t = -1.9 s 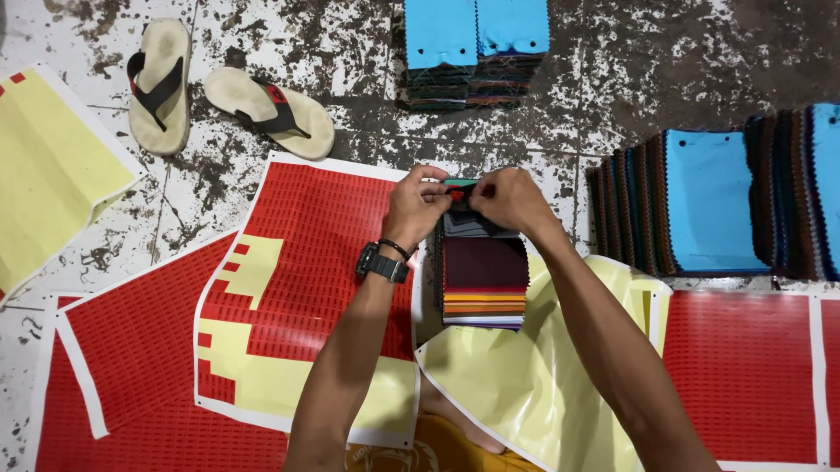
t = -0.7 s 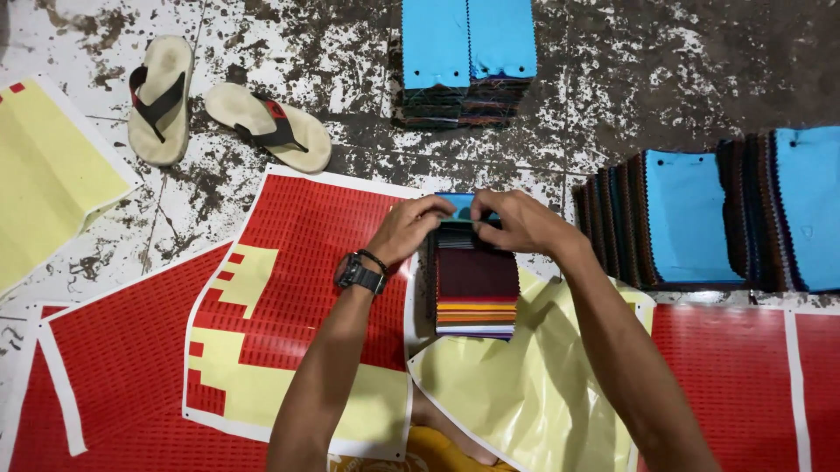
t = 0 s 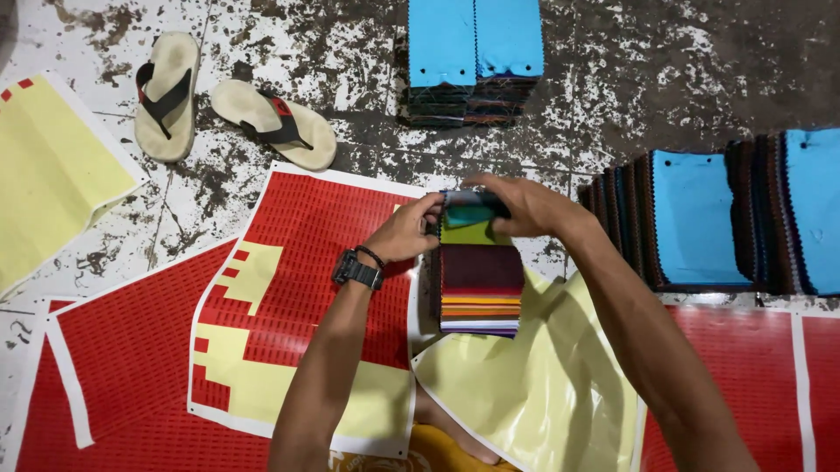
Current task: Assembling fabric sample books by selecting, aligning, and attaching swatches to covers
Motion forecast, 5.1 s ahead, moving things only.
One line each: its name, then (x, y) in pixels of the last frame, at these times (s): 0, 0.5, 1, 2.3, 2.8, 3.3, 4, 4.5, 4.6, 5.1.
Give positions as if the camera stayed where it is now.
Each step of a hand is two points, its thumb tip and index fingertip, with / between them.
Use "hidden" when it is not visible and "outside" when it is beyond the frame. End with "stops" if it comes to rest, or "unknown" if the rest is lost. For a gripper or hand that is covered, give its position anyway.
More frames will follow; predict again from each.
fabric swatch stack with blue top: (479, 267) (477, 268) (477, 271) (479, 281) (478, 262) (479, 262) (480, 262) (484, 282) (483, 280) (484, 292)
left hand: (434, 243)/(451, 203) (447, 213)/(449, 203) (433, 202)/(455, 202) (463, 256)/(476, 231) (456, 213)/(456, 220) (449, 183)/(453, 194) (467, 220)/(469, 201) (466, 273)/(491, 241) (471, 262)/(490, 222) (476, 249)/(482, 242)
right hand: (496, 223)/(468, 182) (465, 226)/(472, 190) (492, 245)/(494, 226) (485, 359)/(481, 357) (487, 243)/(489, 235) (471, 250)/(476, 192) (515, 302)/(556, 268) (477, 322)/(503, 315) (483, 326)/(507, 321) (484, 338)/(480, 328)

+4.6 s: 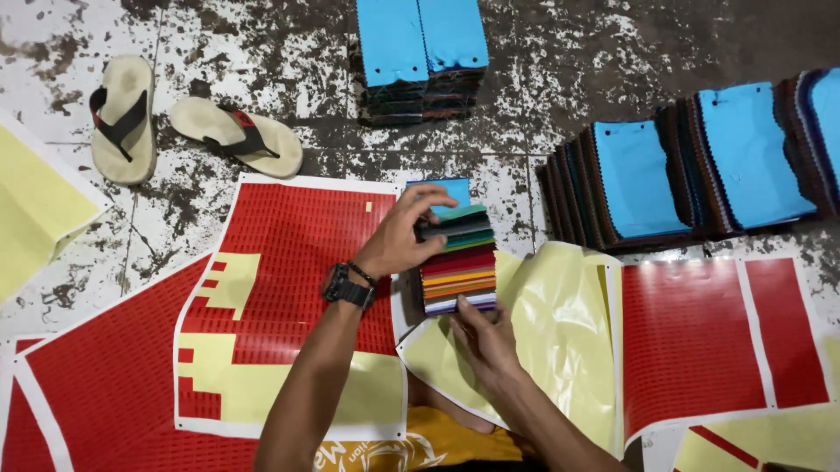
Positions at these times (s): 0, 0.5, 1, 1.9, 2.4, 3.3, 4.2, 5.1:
fabric swatch stack with blue top: (457, 260) (460, 273) (458, 265) (446, 239) (443, 234) (468, 219) (531, 18) (503, 46)
left hand: (444, 242)/(456, 204) (447, 233)/(452, 228) (448, 235)/(457, 217) (431, 192)/(421, 166) (423, 185)/(415, 170) (466, 250)/(437, 205) (531, 53)/(499, 71) (505, 81)/(491, 111)
right hand: (461, 302)/(484, 299) (464, 312)/(460, 306) (463, 298)/(455, 284) (457, 193)/(483, 166) (455, 192)/(453, 185) (493, 164)/(485, 154) outside outside

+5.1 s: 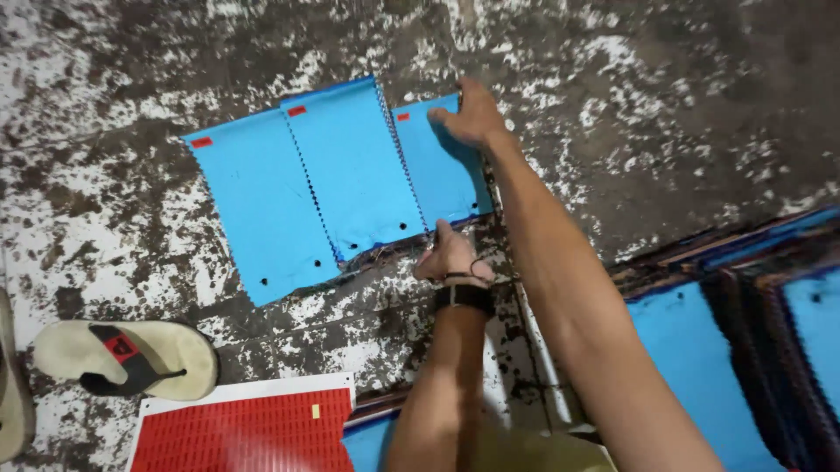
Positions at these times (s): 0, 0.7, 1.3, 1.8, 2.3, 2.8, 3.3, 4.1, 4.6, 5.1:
fabric swatch stack with blue top: (444, 163) (482, 178) stops
fabric swatch stack with blue top: (371, 443) (371, 443) (440, 380) (443, 416) (444, 422) (518, 425) stops
red sticker sheet with white border: (711, 449) (711, 449) (711, 449) (711, 449) (711, 449) (711, 449) (728, 452) (682, 457) (664, 437) (655, 430)
left hand: (436, 224)/(429, 252) (403, 282)/(381, 257) (412, 346)/(389, 323) (407, 368)/(390, 336) (402, 381)/(374, 358) (449, 423)/(450, 417) outside outside outside outside
right hand: (436, 114)/(460, 81) (483, 280)/(492, 256) (455, 358)/(465, 330) (452, 376)/(465, 338) (441, 385)/(435, 350) (568, 442)/(565, 470) outside outside outside outside

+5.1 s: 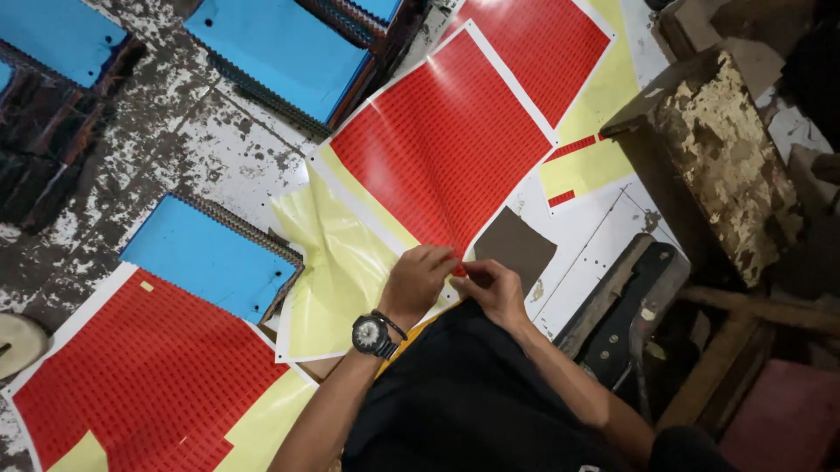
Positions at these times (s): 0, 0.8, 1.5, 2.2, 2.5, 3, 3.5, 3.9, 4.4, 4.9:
red sticker sheet with white border: (436, 149) (439, 156) (449, 144) (442, 147) (441, 151) (446, 160) stops
left hand: (446, 267)/(460, 259) (461, 266)/(457, 260) (461, 275)/(456, 244) (452, 277)/(444, 235) (454, 273)/(436, 233) (446, 279)/(437, 244) (441, 274)/(453, 244) (442, 262)/(426, 236) (445, 254)/(429, 228) (442, 266)/(438, 231)
right hand: (450, 284)/(461, 267) (465, 281)/(466, 259) (467, 275)/(467, 263) (462, 275)/(467, 269) (457, 275)/(465, 261) (455, 286)/(463, 277) (447, 280)/(461, 266) (454, 286)/(462, 278) (452, 273)/(463, 254) (455, 268)/(463, 263)

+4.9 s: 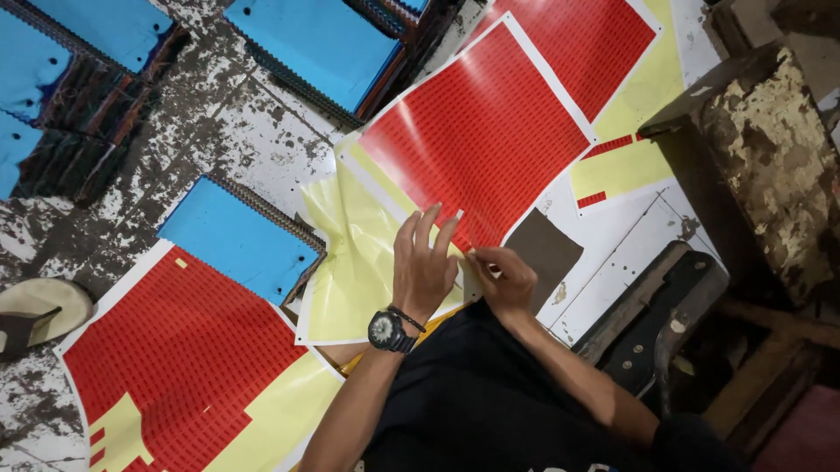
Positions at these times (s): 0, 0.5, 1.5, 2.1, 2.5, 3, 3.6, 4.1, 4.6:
red sticker sheet with white border: (472, 140) (491, 191) stops
small red sticker: hidden hidden hidden hidden (248, 330) (229, 274) (213, 269) (214, 258) (216, 248)
left hand: (455, 252)/(455, 216) (428, 224)/(420, 205) (361, 235)/(365, 214) (242, 306)/(273, 297) (213, 336)/(246, 332) (211, 321)/(201, 313) (229, 289)/(222, 277) (228, 288)/(218, 274) (219, 291)/(205, 269)
right hand: (467, 256)/(475, 252) (437, 287)/(457, 259) (425, 303)/(429, 293) (319, 278)/(313, 272) (272, 312)/(268, 311) (240, 272)/(246, 270) (221, 264)/(228, 262) (231, 259)/(229, 250) (221, 244)/(228, 243)

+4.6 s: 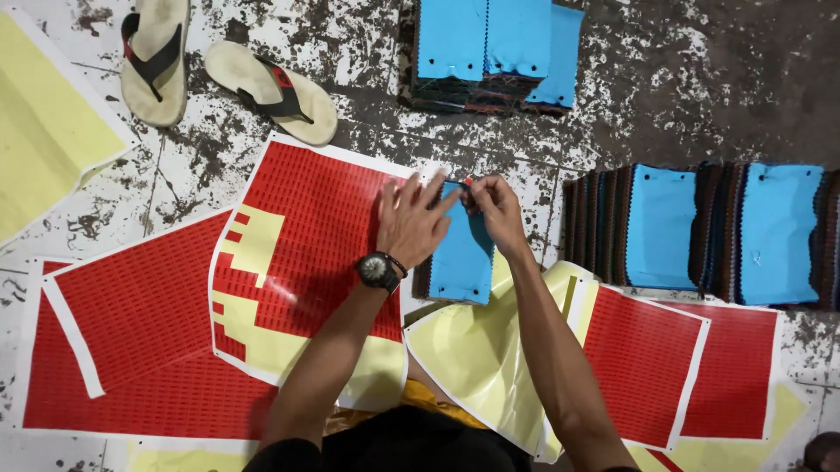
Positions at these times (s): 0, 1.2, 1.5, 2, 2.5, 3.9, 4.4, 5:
left hand: (445, 210)/(455, 188) (443, 204)/(450, 188) (428, 198)/(437, 171) (433, 203)/(456, 176) (424, 199)/(441, 186) (431, 196)/(456, 174) (425, 199)/(442, 188) (424, 198)/(446, 179)
right hand: (475, 185)/(472, 188) (463, 191)/(475, 175) (475, 183)/(475, 185) (467, 211)/(464, 206) (460, 194)/(458, 196) (462, 211)/(457, 208) (461, 195)/(459, 199) (467, 189)/(466, 188)

